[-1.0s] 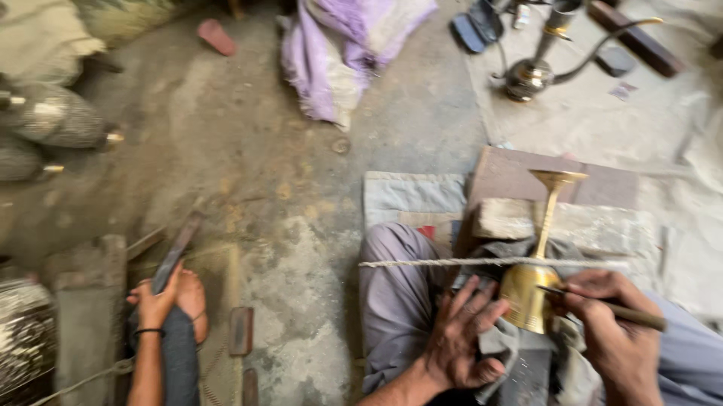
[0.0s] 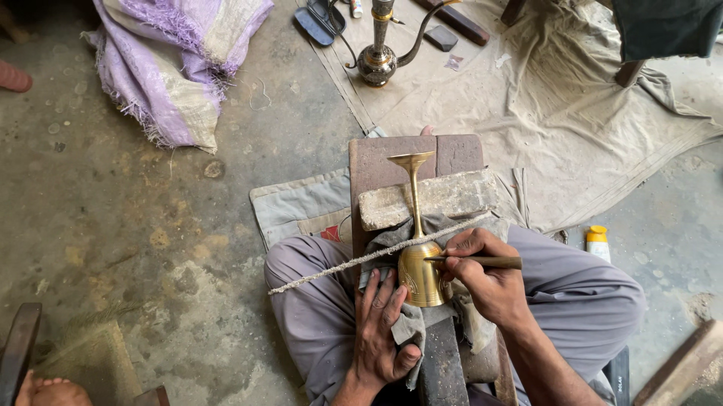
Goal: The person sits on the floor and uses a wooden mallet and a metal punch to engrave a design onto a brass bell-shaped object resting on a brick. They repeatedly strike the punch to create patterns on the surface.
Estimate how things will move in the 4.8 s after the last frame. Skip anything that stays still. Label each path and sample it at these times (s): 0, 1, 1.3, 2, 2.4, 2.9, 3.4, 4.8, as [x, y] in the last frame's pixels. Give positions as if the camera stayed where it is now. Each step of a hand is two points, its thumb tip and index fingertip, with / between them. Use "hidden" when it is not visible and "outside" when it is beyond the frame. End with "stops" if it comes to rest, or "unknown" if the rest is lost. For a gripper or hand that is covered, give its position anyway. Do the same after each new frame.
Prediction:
thin metal engraving tool: [479, 262] [484, 292] [484, 265] [475, 237] [480, 240] [490, 257] [479, 287] [495, 281]
right hand: [455, 260]/[456, 261] [457, 296]/[463, 293] [456, 273]/[456, 267] [447, 257]/[446, 252] [453, 264]/[460, 256] [457, 271]/[466, 269] [445, 276]/[452, 276] [460, 277]/[463, 276]

